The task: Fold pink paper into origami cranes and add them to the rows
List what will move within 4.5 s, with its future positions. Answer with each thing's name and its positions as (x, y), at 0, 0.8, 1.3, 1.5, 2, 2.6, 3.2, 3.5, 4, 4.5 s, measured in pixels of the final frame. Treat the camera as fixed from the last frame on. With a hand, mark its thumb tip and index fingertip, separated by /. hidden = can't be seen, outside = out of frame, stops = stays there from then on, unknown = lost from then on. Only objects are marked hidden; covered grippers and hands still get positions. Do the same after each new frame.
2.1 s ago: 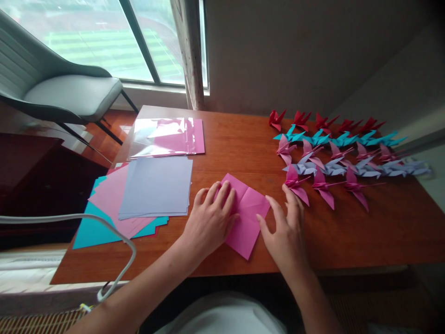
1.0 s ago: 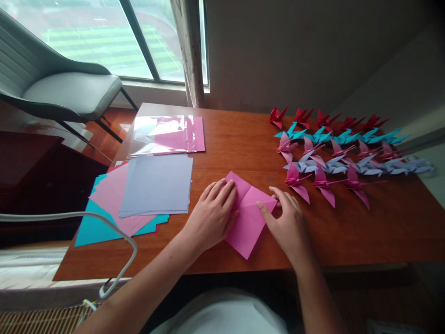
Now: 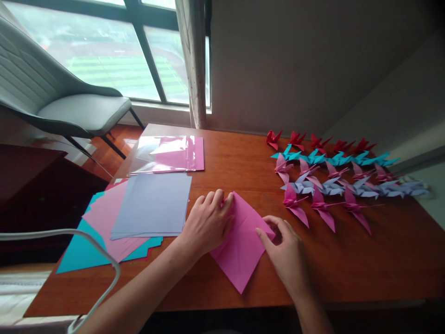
left hand: (231, 215)/(233, 196) (231, 216)/(235, 194) (232, 215)/(235, 194) (232, 215)/(235, 194) (232, 216)/(233, 195) (231, 237)/(240, 221) stops
right hand: (260, 227)/(262, 222) (256, 242)/(240, 227) (251, 244)/(238, 229) (252, 245)/(239, 229) (252, 243)/(239, 228) (251, 246)/(239, 228) (245, 212)/(247, 215) (238, 198)/(243, 201) (233, 193)/(241, 195) (236, 195)/(240, 196)

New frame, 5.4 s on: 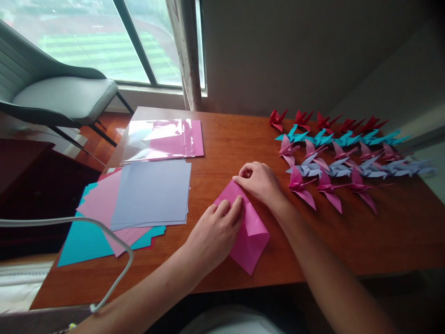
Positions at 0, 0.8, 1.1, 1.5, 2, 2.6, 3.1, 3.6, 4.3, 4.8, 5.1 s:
left hand: (236, 224)/(241, 212) (232, 221)/(242, 206) (231, 222)/(242, 206) (232, 222)/(241, 207) (234, 221)/(243, 209) (232, 215)/(238, 195) (229, 221)/(241, 209) (229, 218)/(241, 206) (229, 210)/(232, 199) (226, 203)/(221, 182) (222, 202)/(223, 196)
right hand: (235, 177)/(241, 180) (235, 174)/(243, 179) (234, 173)/(243, 178) (241, 190)/(247, 188) (247, 202)/(251, 197) (245, 195)/(250, 196) (245, 194)/(250, 194) (234, 169)/(244, 176) (264, 199)/(259, 189) (242, 210)/(238, 199) (243, 211)/(239, 196)

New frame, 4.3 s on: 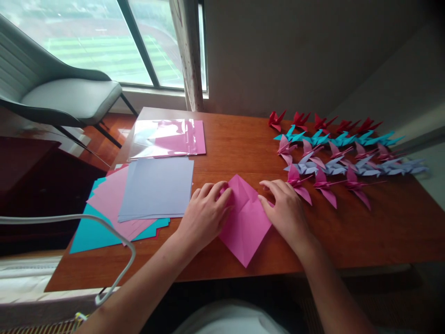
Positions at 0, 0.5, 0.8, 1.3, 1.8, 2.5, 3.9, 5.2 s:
left hand: (229, 204)/(233, 194) (227, 198)/(222, 178) (223, 196)/(224, 191) (225, 212)/(226, 188) (249, 233)/(239, 194) (252, 239)/(241, 198) (253, 238)/(241, 198) unknown
right hand: (263, 194)/(258, 185) (242, 205)/(238, 194) (243, 205)/(239, 192) (242, 202)/(238, 187) (245, 196)/(238, 177) (245, 197)/(238, 181) (241, 190)/(239, 178) (231, 190)/(240, 177)

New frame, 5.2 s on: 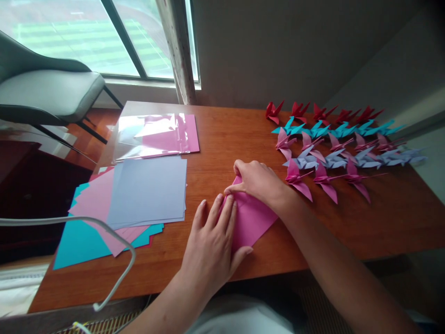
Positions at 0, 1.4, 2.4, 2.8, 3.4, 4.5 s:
right hand: (228, 189)/(237, 175) (236, 171)/(245, 170) (228, 186)/(236, 173) (235, 169)/(242, 163) (252, 195)/(252, 185) (270, 210)/(269, 194)

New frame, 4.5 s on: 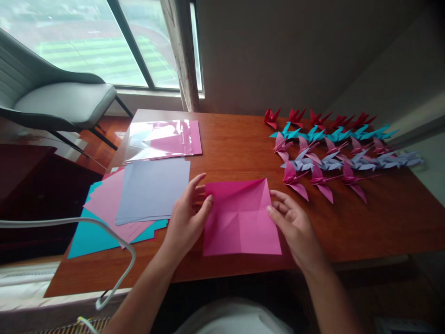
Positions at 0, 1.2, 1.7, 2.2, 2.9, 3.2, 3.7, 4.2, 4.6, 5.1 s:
creased bright pink origami sheet: (240, 215) (235, 214) (227, 224) (231, 220) (230, 224) (231, 224) (230, 224) (230, 224) (229, 224) (233, 225)
right hand: (266, 207)/(267, 194) (264, 200)/(264, 185) (253, 203)/(254, 205) (253, 206)/(255, 204) (254, 216)/(242, 203) (252, 220)/(237, 208) (250, 222)/(236, 216) stops

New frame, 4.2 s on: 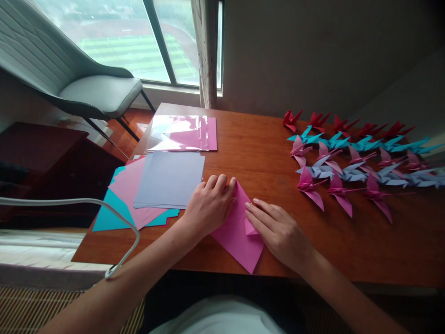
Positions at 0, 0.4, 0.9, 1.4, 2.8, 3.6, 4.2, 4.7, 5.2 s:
left hand: (233, 198)/(235, 180) (234, 197)/(235, 180) (235, 211)/(240, 201) (234, 221)/(243, 207) stops
right hand: (259, 223)/(245, 215) (258, 223)/(244, 215) (257, 223)/(243, 215) (250, 215)/(244, 201) (248, 200)/(251, 198) (234, 173)/(242, 175) (248, 199)/(254, 195) (239, 181)/(246, 182) (237, 172)/(239, 175)

